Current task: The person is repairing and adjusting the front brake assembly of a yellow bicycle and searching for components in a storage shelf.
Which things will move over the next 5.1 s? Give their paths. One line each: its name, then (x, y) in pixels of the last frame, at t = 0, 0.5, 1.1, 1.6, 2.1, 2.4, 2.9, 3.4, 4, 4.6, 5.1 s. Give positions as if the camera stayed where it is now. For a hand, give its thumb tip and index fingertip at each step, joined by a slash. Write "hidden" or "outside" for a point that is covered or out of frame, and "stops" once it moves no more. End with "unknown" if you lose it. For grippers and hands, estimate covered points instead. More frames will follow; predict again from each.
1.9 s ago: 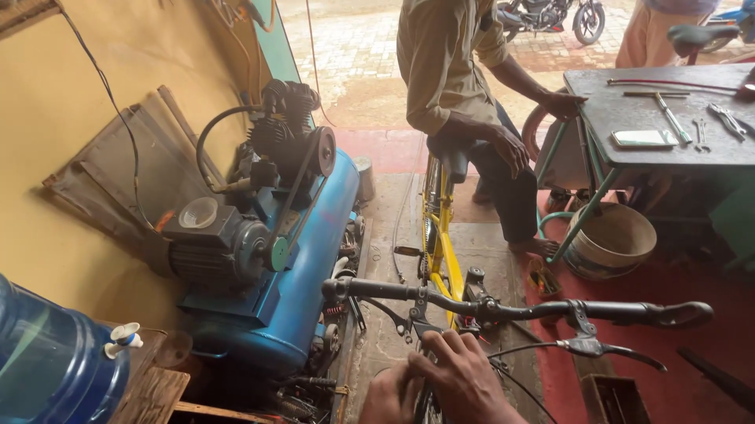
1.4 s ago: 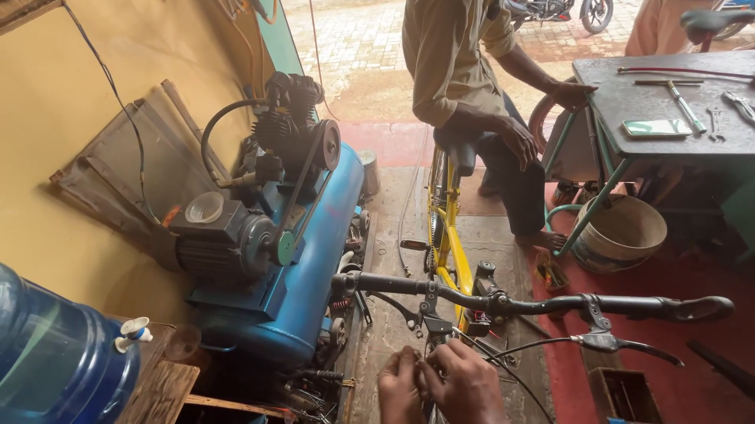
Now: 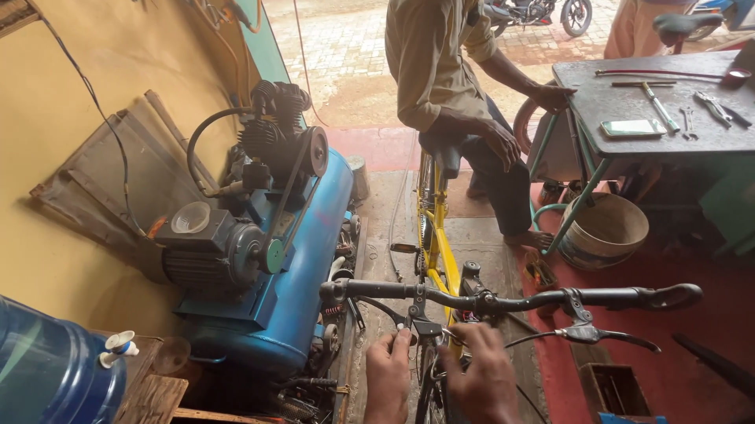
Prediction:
thin bicycle brake cable: (446, 332) (450, 330) (460, 329) (540, 334) (547, 328) (534, 328) (497, 321) (476, 324) (483, 322) (483, 330) (484, 332)
left hand: (404, 329)/(416, 340) (408, 328)/(419, 337) (403, 331)/(413, 346) (384, 345)/(390, 344) (389, 345)/(396, 341) (386, 340)/(401, 352) (409, 348)/(419, 354) (415, 317)/(418, 334) (409, 325)/(412, 341) (414, 332)/(421, 343) (421, 334)/(424, 338)
right hand: (442, 346)/(454, 333) (461, 336)/(454, 328) (474, 336)/(458, 328) (475, 332)/(460, 334) (468, 321)/(456, 320) (456, 338)/(438, 333) (430, 370)/(427, 362) (450, 354)/(462, 357) (433, 363)/(433, 356) (433, 368)/(435, 363) (435, 355)/(435, 360)

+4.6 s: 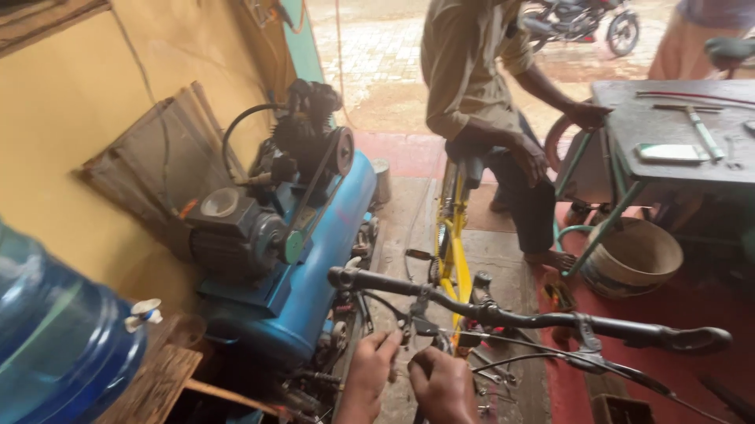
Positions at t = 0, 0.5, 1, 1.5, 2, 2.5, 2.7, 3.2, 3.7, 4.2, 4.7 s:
thin bicycle brake cable: (466, 334) (468, 337) (471, 334) (464, 334) (449, 334) (485, 345) (492, 350) (477, 359) (476, 347) (461, 325) (462, 334)
right hand: (413, 365)/(416, 361) (419, 354)/(418, 359) (414, 351)/(411, 352) (419, 365)/(420, 354) (455, 340)/(457, 337) (527, 356)/(530, 350) (549, 373)/(550, 368) (516, 394)/(513, 390) (529, 379)/(515, 358) (506, 326)/(492, 323) (510, 343)/(495, 344)

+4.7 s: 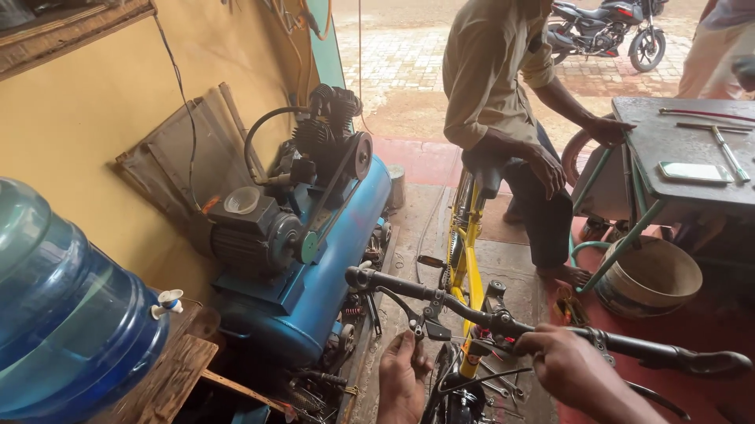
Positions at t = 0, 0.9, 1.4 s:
thin bicycle brake cable: (484, 343) (455, 328) (462, 328)
left hand: (410, 331)/(418, 337) (404, 327)/(418, 341) (405, 316)/(419, 343)
right hand: (534, 355)/(518, 355) (460, 321)/(458, 315) (473, 328)/(477, 324)

